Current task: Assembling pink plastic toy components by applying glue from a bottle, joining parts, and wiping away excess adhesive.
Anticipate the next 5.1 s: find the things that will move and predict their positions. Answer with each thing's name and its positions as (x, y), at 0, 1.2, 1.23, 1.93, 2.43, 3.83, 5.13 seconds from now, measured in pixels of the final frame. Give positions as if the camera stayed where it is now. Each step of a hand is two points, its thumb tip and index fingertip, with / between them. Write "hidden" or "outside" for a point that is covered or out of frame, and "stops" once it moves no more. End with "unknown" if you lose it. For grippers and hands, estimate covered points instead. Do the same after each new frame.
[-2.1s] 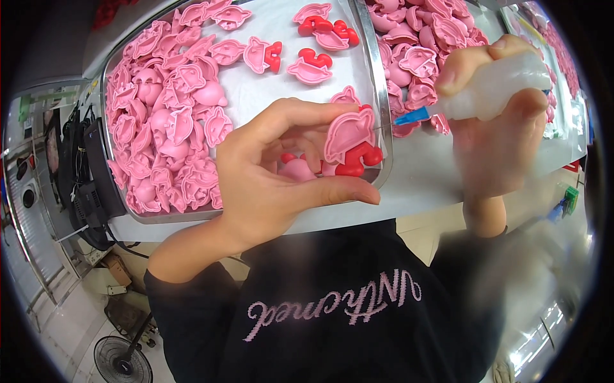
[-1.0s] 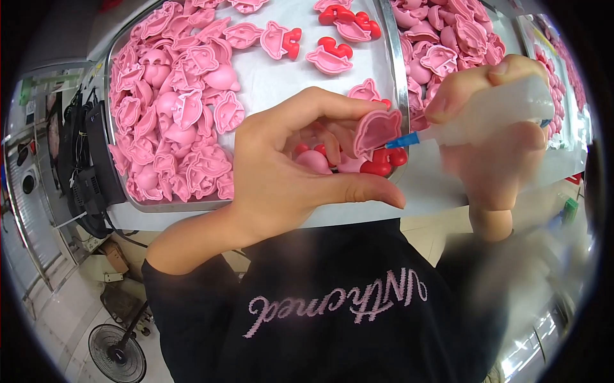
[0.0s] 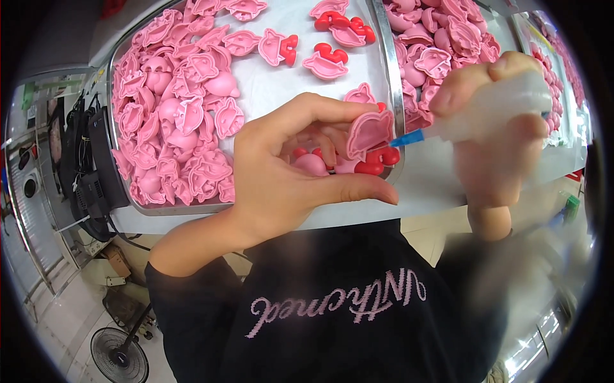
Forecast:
pink toy shell with red feet: (371, 139) (370, 130) (362, 128) (365, 129) hidden (362, 122) (366, 125)
glue bottle with blue nozzle: (494, 107) (527, 149) (527, 149) (527, 149) (527, 149) (527, 149) hidden
left hand: (375, 202)/(365, 111) (366, 159)/(357, 98) (369, 160)/(360, 100) (363, 166)/(357, 103) unknown
right hand: (543, 130)/(484, 60) (534, 296)/(537, 279) (518, 332)/(520, 312) unknown

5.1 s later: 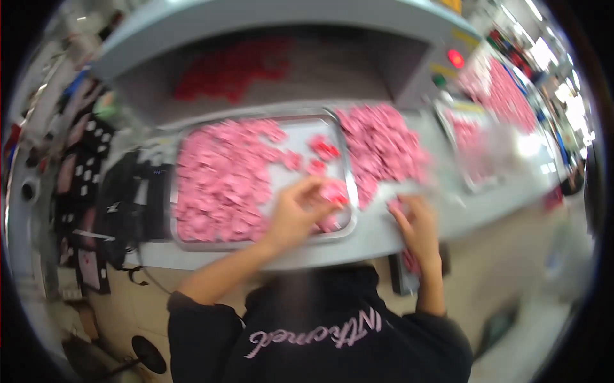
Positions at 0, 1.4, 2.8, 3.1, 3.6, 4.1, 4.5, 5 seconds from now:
pink toy shell with red feet: (335, 192) (347, 193) (338, 197) (337, 200) (340, 208) (338, 210) stops
plain pink toy shell half: (394, 206) (397, 196) (339, 187) (343, 191) (348, 199) (345, 211) (345, 218) (341, 215)
left hand: (339, 205)/(335, 184) (345, 213)/(346, 186) (346, 216)/(336, 175) (346, 222)/(335, 173) (347, 229)/(339, 180) (345, 236)/(346, 189) (344, 240)/(346, 195) (339, 239)/(325, 201)
right hand: (397, 211)/(403, 200) (400, 205)/(402, 189) (350, 200)/(343, 177) (351, 205)/(351, 184) (355, 212)/(351, 197) (354, 222)/(359, 197) (349, 230)/(354, 201) (347, 230)/(355, 210)

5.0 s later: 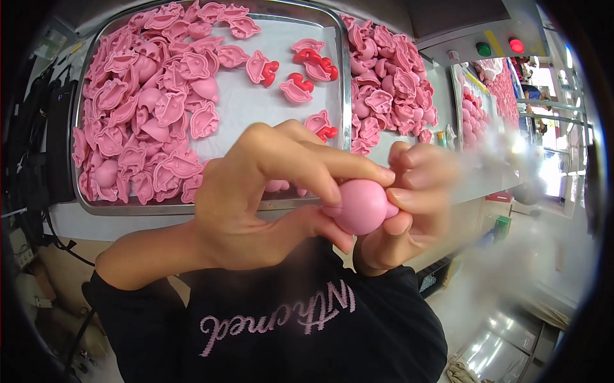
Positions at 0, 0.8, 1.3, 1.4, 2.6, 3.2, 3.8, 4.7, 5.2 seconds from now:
pink toy shell with red feet: (359, 201) (370, 200) (371, 198) (373, 191) (364, 177) (362, 154) (365, 164) (348, 153) (345, 160)
plain pink toy shell half: (364, 209) (378, 206) (377, 202) (379, 195) (368, 194) (362, 170) (362, 175) (346, 161) (342, 167)
left hand: (351, 249)/(346, 182) (359, 248)/(350, 205) (351, 227)/(344, 198) (357, 223)/(353, 198) (350, 237)/(370, 139) (350, 203)/(360, 121) (350, 197)/(363, 132) (340, 168)/(340, 119) (344, 182)/(346, 134)
right hand: (368, 238)/(382, 198) (350, 231)/(391, 194) (334, 231)/(388, 190) (336, 217)/(389, 179) (342, 202)/(366, 149) (370, 184)/(373, 129) (379, 188)/(377, 131) (351, 227)/(408, 85) (349, 240)/(338, 117)

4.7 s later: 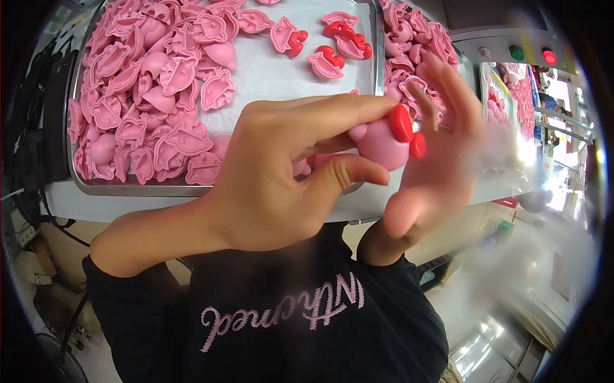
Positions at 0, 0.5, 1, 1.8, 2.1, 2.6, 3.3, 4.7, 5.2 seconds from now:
pink toy shell with red feet: (387, 141) (385, 149) (393, 172) (364, 147) (371, 156) (372, 176) (372, 170) (382, 184) (390, 172)
plain pink toy shell half: (383, 149) (380, 157) (387, 178) (356, 150) (364, 159) (365, 182) (367, 177) (376, 190) (384, 180)
crumpled white tissue: hidden hidden hidden hidden (468, 172) (450, 221) (383, 197) (395, 206) (422, 214)
left hand: (378, 158)/(378, 100) (382, 176)/(383, 118) (383, 195)/(385, 155) (397, 203)/(385, 138) (395, 184)/(373, 136) (368, 193)/(388, 159) (361, 188)/(384, 155) (367, 201)/(406, 167) (379, 216)/(408, 157)
right hand: (389, 230)/(456, 74) (384, 245)/(377, 97) (380, 250)/(393, 142) (458, 186)/(476, 165) (466, 177)/(478, 170) (438, 213)/(458, 216) (379, 204)/(398, 189) (367, 213)/(401, 193) (386, 217)/(414, 199)

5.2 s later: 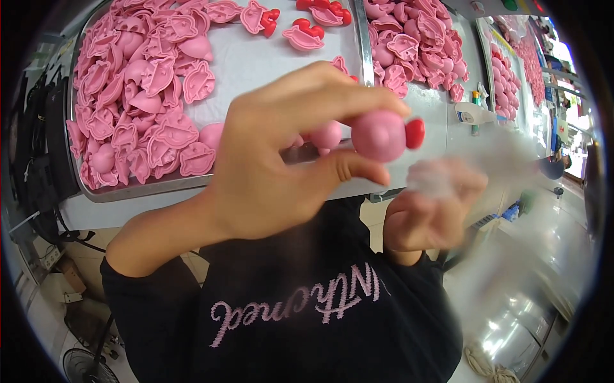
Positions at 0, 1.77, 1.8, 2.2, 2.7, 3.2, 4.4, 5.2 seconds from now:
pink toy shell with red feet: (384, 135) (380, 127) (379, 123) (389, 148) (371, 142) (377, 141) (374, 95) (378, 118)
plain pink toy shell half: (378, 145) (375, 135) (374, 131) (385, 158) (371, 151) (373, 150) (372, 106) (378, 130)
crumpled white tissue: (430, 179) (426, 150) (423, 151) (431, 191) (416, 140) (402, 173) (413, 110) (419, 115)
left hand: (379, 185)/(400, 115) (384, 177)/(391, 84) (389, 178)/(393, 82) (380, 198)/(401, 112) (359, 158)/(381, 100) (351, 160)/(375, 101) (371, 121)/(366, 68) (387, 149)/(368, 79)
right hand: (390, 186)/(418, 163) (400, 166)/(415, 94) (389, 165)/(417, 93) (378, 155)/(417, 138) (410, 157)/(414, 108) (376, 173)/(399, 144) (388, 143)/(417, 107) (384, 137)/(425, 118)

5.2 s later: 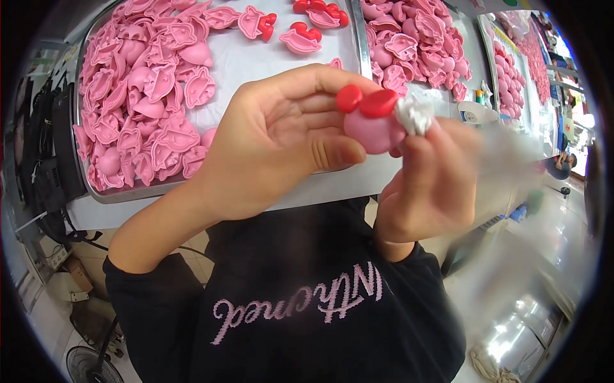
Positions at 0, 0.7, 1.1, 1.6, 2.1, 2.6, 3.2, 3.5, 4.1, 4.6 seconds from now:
pink toy shell with red feet: (372, 120) (370, 121) (373, 127) (380, 153) (378, 157) (381, 142) (375, 144) (370, 149) (364, 146) (363, 145)
plain pink toy shell half: (372, 132) (370, 131) (373, 138) (381, 167) (379, 174) (378, 161) (368, 159) (358, 157) (350, 154) (348, 152)
crumpled white tissue: (415, 116) (420, 124) (419, 125) (427, 139) (426, 134) (422, 157) (417, 158) (414, 158) (402, 147) (404, 148)
left hand: (377, 152)/(365, 81) (381, 155)/(369, 75) (375, 152)/(376, 95) (367, 190)/(391, 124) (366, 193)/(389, 132) (355, 173)/(381, 121) (377, 174)/(379, 117) (382, 179)/(385, 127) (347, 158)/(373, 130) (361, 164)/(378, 126)
right hand: (381, 138)/(421, 119) (377, 144)/(417, 132) (403, 154)/(423, 135) (405, 176)/(426, 155) (376, 168)/(429, 159) (362, 184)/(425, 172) (347, 230)/(379, 84) (344, 216)/(378, 92) (358, 163)/(362, 100) (357, 205)/(363, 98)

